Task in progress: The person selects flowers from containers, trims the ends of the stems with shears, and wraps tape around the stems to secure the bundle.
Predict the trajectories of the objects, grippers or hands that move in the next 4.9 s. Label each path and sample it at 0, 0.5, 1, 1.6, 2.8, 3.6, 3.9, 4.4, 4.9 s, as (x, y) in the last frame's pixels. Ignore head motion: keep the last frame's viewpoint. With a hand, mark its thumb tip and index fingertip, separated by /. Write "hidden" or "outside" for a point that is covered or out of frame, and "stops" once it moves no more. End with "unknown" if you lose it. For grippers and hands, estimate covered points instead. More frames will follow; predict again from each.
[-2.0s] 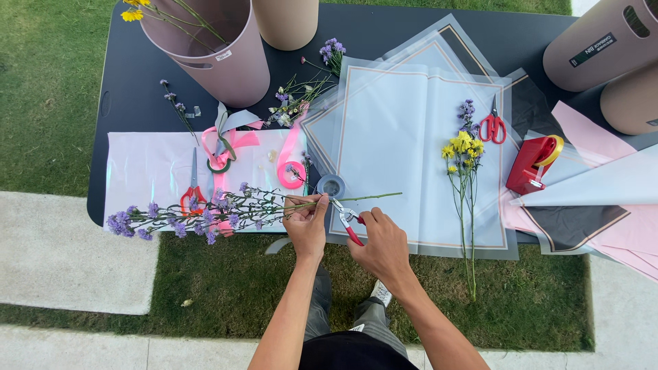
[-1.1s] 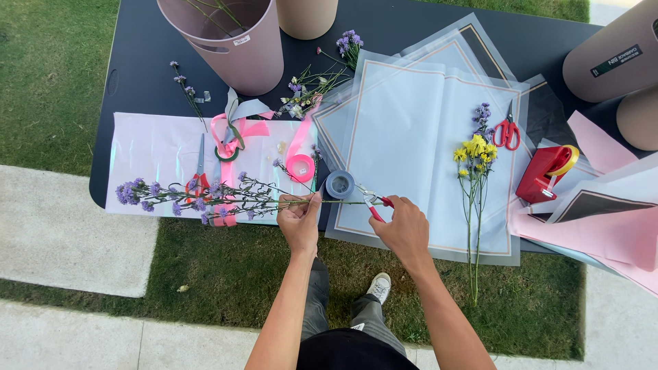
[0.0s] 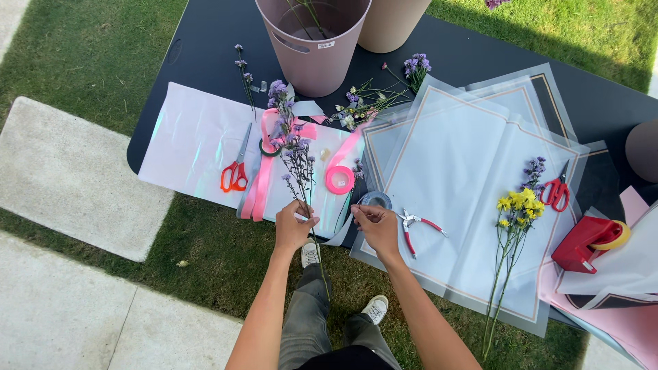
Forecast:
red-handled pruning shears: (414, 226) (414, 226) (414, 226) (410, 244) (370, 316) (397, 259) (404, 236) (409, 235) (409, 235)
small purple flower sprig: (356, 203) (349, 219) (354, 211) (341, 219) (315, 267) (333, 245) (344, 230) (363, 231) (360, 249)
left hand: (318, 216)/(312, 212) (339, 210)/(333, 203) (360, 230)/(361, 226) (355, 234)/(353, 232) (334, 270)/(331, 270) (344, 258)/(342, 254) (354, 246)/(352, 241) (365, 245)/(367, 238) (364, 248)/(365, 250)
right hand: (353, 208)/(353, 205) (349, 223)/(360, 218) (394, 247)/(417, 221) (402, 256)/(403, 249) (365, 325)/(365, 329) (386, 263)/(401, 258) (389, 237)/(404, 223) (365, 238)/(367, 234) (368, 261)/(366, 258)

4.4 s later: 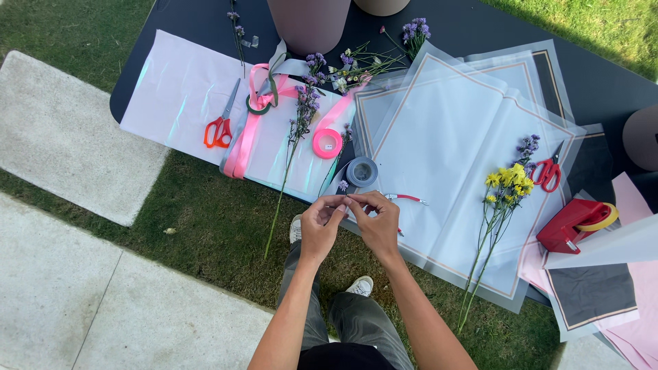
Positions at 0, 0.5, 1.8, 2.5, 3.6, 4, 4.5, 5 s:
long purple flower stem: (296, 136) (296, 136) (296, 136) (296, 136) (300, 143) (299, 130) (338, 164) (357, 190)
small purple flower sprig: (343, 191) (340, 212) (341, 211) (340, 200) (326, 187) (307, 207) (351, 187) (382, 204)
left hand: (345, 206)/(348, 199) (345, 212)/(346, 214) (347, 219)/(348, 218) (341, 215)/(343, 215) (293, 174)/(288, 170) (303, 179)/(303, 181) (347, 225)/(346, 228) (369, 251)/(370, 251)
right hand: (345, 199)/(347, 195) (348, 224)/(346, 221) (351, 242)/(345, 242) (338, 207)/(339, 201) (329, 195)/(326, 193) (303, 219)/(301, 213) (351, 210)/(347, 207) (372, 232)/(372, 232)

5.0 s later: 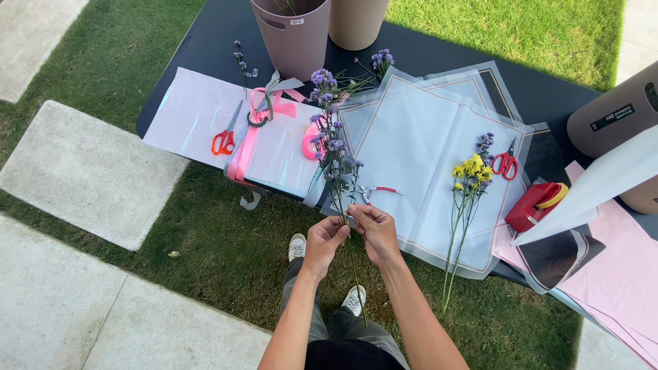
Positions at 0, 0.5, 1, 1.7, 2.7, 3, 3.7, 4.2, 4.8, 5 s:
long purple flower stem: (334, 170) (330, 161) (308, 146) (288, 118) (240, 202) (250, 232) (356, 140) (380, 149) (389, 163) (389, 164)
small purple flower sprig: (356, 182) (357, 174) (339, 162) (310, 138) (266, 209) (274, 232) hidden hidden hidden hidden
left hand: (348, 224)/(350, 226) (346, 217)/(346, 217) (330, 204)/(330, 204) (300, 174)/(302, 174) (279, 245)/(278, 244) (291, 267)/(288, 267) (364, 202)/(359, 201) (357, 201)/(354, 197) (369, 192)/(371, 192) (375, 194)/(376, 196)
right hand: (349, 207)/(350, 208) (348, 198)/(348, 200) (335, 182)/(332, 184) (333, 135)/(335, 135) (307, 242)/(307, 243) (308, 252)/(306, 246) (359, 183)/(363, 180) (367, 187)/(367, 186) (375, 204)/(373, 203) (378, 204)/(377, 204)

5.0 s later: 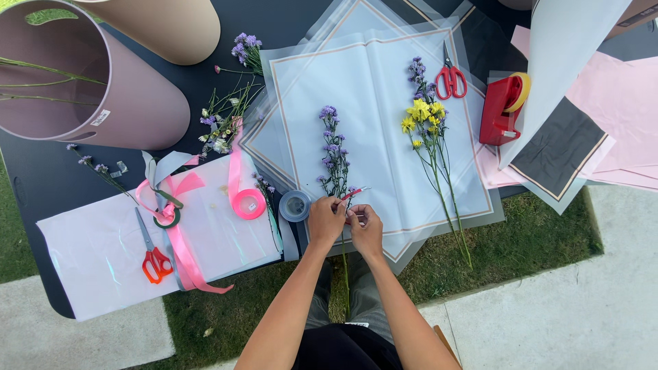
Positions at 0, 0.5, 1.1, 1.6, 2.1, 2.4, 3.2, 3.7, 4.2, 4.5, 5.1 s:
left hand: (342, 203)/(344, 202) (346, 200)/(345, 197) (343, 199)/(342, 197) (341, 195)/(340, 195) (342, 195)/(341, 195) (341, 194)/(339, 195) (345, 194)/(342, 193) (346, 197)/(346, 195) (332, 199)/(335, 204) (327, 215)/(332, 237) (348, 268)/(352, 272)
right hand: (351, 211)/(350, 211) (354, 214)/(352, 214) (342, 206)/(343, 200) (346, 206)/(346, 202) (345, 206)/(345, 206) (347, 208)/(347, 206) (350, 207)/(349, 205) (347, 204)/(346, 202) (349, 207)/(333, 203) (336, 229)/(331, 216) (383, 273)/(377, 267)

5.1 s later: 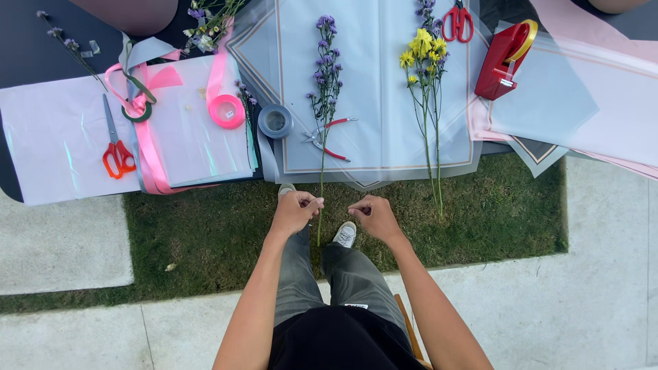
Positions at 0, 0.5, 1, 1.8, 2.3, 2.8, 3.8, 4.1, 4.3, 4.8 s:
long purple flower stem: (326, 106) (326, 106) (324, 111) outside outside outside outside outside outside outside
left hand: (319, 197)/(323, 203) (314, 205)/(319, 204) (308, 170)/(312, 167) (277, 16)/(286, 17) (271, 17)/(281, 8) (251, 40)/(260, 40) (241, 17)/(264, 24) (228, 2)/(261, 4) (231, 1)/(265, 8) (240, 6)/(262, 8)
right hand: (353, 211)/(348, 205) (356, 204)/(351, 198) (318, 176)/(321, 176) (289, 124)/(303, 125) outside (249, 48)/(239, 49) outside/(232, 5) outside/(233, 14) (239, 5)/(239, 20) outside

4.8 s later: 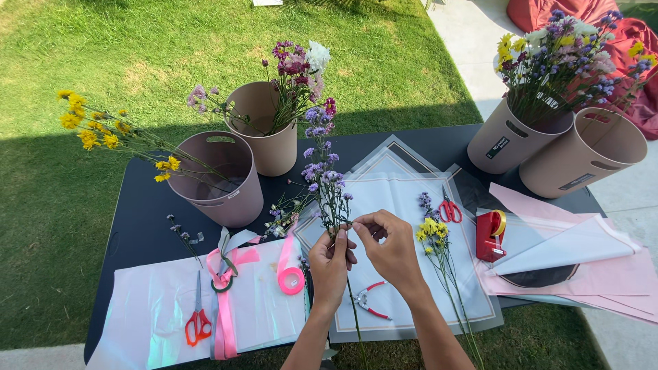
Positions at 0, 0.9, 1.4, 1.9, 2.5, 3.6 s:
long purple flower stem: (332, 206) (331, 205) (322, 221) (322, 225) (326, 223) (339, 253)
small purple flower sprig: (347, 207) (354, 206) (350, 222) (337, 229) hidden (350, 249)
left hand: (342, 231)/(352, 230) (341, 232)/(345, 243) (331, 248)/(337, 257) (329, 251)/(337, 249) (339, 251)/(345, 248) (343, 266)/(342, 263)
right hand: (355, 225)/(351, 226) (343, 224)/(336, 224) (336, 241)/(333, 244) (344, 230)/(341, 232) (333, 215)/(329, 211) (366, 251)/(366, 248)

